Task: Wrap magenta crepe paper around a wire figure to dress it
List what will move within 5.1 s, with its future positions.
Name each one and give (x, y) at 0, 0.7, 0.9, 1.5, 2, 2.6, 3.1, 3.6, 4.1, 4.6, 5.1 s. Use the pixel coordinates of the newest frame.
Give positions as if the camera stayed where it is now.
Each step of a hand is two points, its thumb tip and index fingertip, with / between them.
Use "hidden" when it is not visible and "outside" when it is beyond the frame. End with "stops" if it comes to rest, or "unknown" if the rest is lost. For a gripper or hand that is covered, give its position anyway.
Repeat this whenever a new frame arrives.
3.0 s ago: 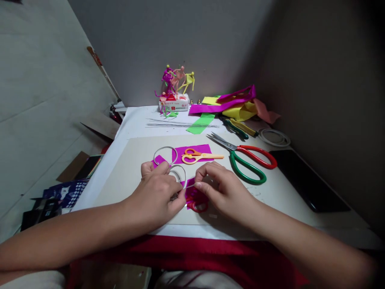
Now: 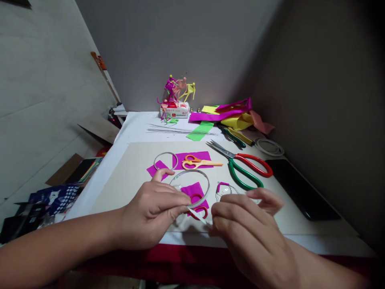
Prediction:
thin white tape roll: (189, 189) (192, 200) (191, 198) (185, 190) (183, 193) (189, 194) (169, 160) (172, 175) stops
short white tape strip: hidden (211, 236) (205, 231) (203, 196) (197, 200) (201, 211) (232, 219) (187, 188) stops
left hand: (184, 205)/(193, 213) (186, 216)/(191, 233) (186, 216)/(190, 234) (191, 204)/(195, 220) (188, 207)/(190, 221) (187, 205)/(185, 227) (172, 165)/(176, 174) (178, 186)/(182, 184) (179, 206)/(188, 195) stops
right hand: (228, 223)/(214, 231) (232, 262)/(218, 257) (234, 243)/(221, 250) (220, 193)/(224, 199) (208, 194)/(206, 197) (227, 221)/(215, 224) (247, 220)/(239, 227) (198, 184)/(197, 187) stops

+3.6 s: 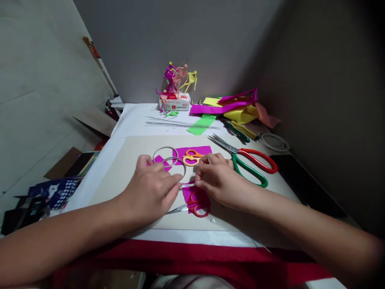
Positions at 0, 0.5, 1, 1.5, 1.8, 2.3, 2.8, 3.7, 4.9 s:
left hand: (179, 183)/(183, 181) (179, 204)/(189, 192) (178, 205)/(187, 193) (178, 203)/(188, 193) (177, 199)/(189, 186) (177, 202)/(188, 185) (175, 202)/(186, 186) (175, 203)/(187, 185) (173, 195)/(180, 187)
right hand: (200, 180)/(199, 184) (199, 180)/(199, 184) (199, 178)/(199, 182) (198, 179)/(199, 182) (198, 179)/(198, 183) (197, 180)/(199, 183) (197, 178)/(200, 180) (207, 179)/(198, 184) (204, 173)/(201, 175)

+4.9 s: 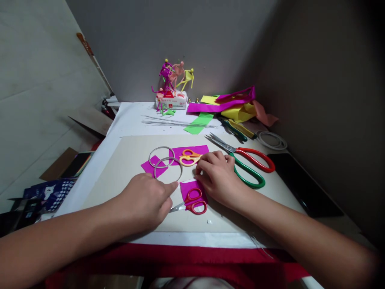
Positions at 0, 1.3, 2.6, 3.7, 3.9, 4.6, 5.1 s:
thin white tape roll: (168, 171) (168, 171) (167, 174) (172, 178) (172, 177) (175, 182) (173, 183)
small red scissors: (189, 205) (186, 208) (192, 180) stops
left hand: (168, 197)/(176, 188) (170, 189)/(182, 183) (162, 191)/(165, 189) (172, 192)/(173, 197) (175, 194)/(175, 200) (177, 199)/(166, 213) (177, 199)/(166, 218)
right hand: (200, 173)/(198, 175) (199, 203)/(197, 202) (231, 187)/(221, 190) (188, 193)/(181, 187) (190, 191)/(184, 189) (191, 199)/(181, 196) (194, 187)/(192, 194)

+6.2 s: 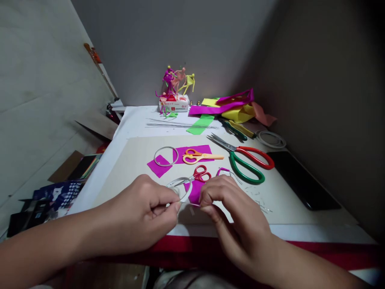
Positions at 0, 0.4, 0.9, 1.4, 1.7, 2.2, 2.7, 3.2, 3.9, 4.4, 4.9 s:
thin white tape roll: (179, 191) (188, 210) (157, 156) (166, 165) stops
short white tape strip: (192, 205) (203, 235) (244, 228) (207, 200) (201, 201) (201, 204) (202, 202) (205, 203) (201, 203) (203, 202) (205, 200)
left hand: (173, 207)/(156, 218) (176, 235)/(156, 248) (166, 173)/(158, 186) (185, 207)/(192, 191) (187, 220)/(198, 204) (187, 221)/(196, 206) (187, 213)/(197, 198) (186, 216)/(197, 203) (186, 218)/(196, 205) (186, 219)/(207, 202) (185, 220)/(202, 205)
right hand: (210, 209)/(206, 212) (228, 239)/(222, 254) (265, 233)/(268, 241) (216, 194)/(216, 201) (209, 191)/(211, 200) (208, 194)/(209, 201) (211, 197)/(213, 202) (213, 197)/(216, 204) (210, 196)/(210, 201) (211, 196)/(211, 198) (211, 199)/(213, 194)

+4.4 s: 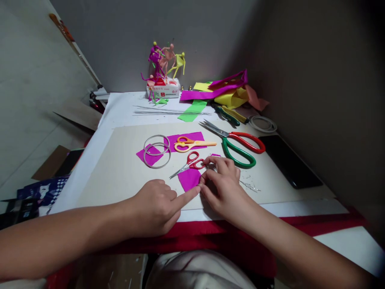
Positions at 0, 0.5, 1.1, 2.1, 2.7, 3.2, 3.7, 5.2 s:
small red scissors: (189, 164) (189, 164) (189, 164) (182, 157) (195, 149) stops
magenta crepe paper square: (189, 179) (189, 179) (191, 179) (186, 177) (190, 179) (201, 171) (198, 186) (189, 169)
short white tape strip: hidden hidden hidden hidden (189, 165) (201, 155) (197, 171) (212, 150)
short white tape strip: (196, 189) (197, 187) (199, 186) (192, 184) (196, 183) (201, 182) (196, 195) (189, 183)
left hand: (178, 206)/(199, 189) (178, 207)/(195, 192) (177, 207)/(196, 190) (178, 203)/(190, 188) (179, 170)/(182, 172) (199, 161)/(189, 178) (194, 176)/(185, 188) (186, 153)/(185, 171)
right hand: (203, 183)/(203, 185) (204, 185)/(205, 180) (211, 166)/(201, 162) (190, 164)/(187, 167) (203, 165)/(203, 164) (218, 156)/(211, 155) (205, 171)/(204, 174) (227, 147)/(228, 149)

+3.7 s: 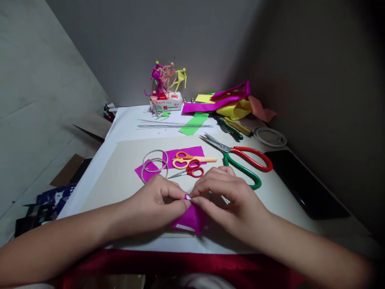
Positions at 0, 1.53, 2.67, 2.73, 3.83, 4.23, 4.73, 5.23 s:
magenta crepe paper square: (189, 216) (178, 197) (203, 169) (204, 171) (205, 174) (209, 181) (218, 175) (224, 191)
wire figure with magenta shoulders: (220, 188) (220, 188) (221, 195) (220, 195) (217, 202) (208, 213) (202, 187) (201, 196)
short white tape strip: (188, 197) (203, 176) hidden hidden hidden hidden hidden hidden
short white tape strip: (185, 228) (175, 218) (205, 189) (205, 192) (207, 191) (213, 203) (225, 193) (238, 207)
left hand: (186, 203)/(174, 218) (174, 181)/(172, 201) (197, 160)/(210, 158) (196, 160)/(208, 162) (192, 171)/(201, 178) (204, 195)/(209, 200) (200, 172)/(202, 181) (210, 201)/(203, 213)
right hand: (197, 198)/(195, 203) (220, 173)/(220, 177) (216, 178)/(211, 185) (217, 177)/(213, 183) (216, 174)/(213, 176) (220, 180)/(214, 178) (229, 171)/(225, 172) (227, 188)/(220, 187)

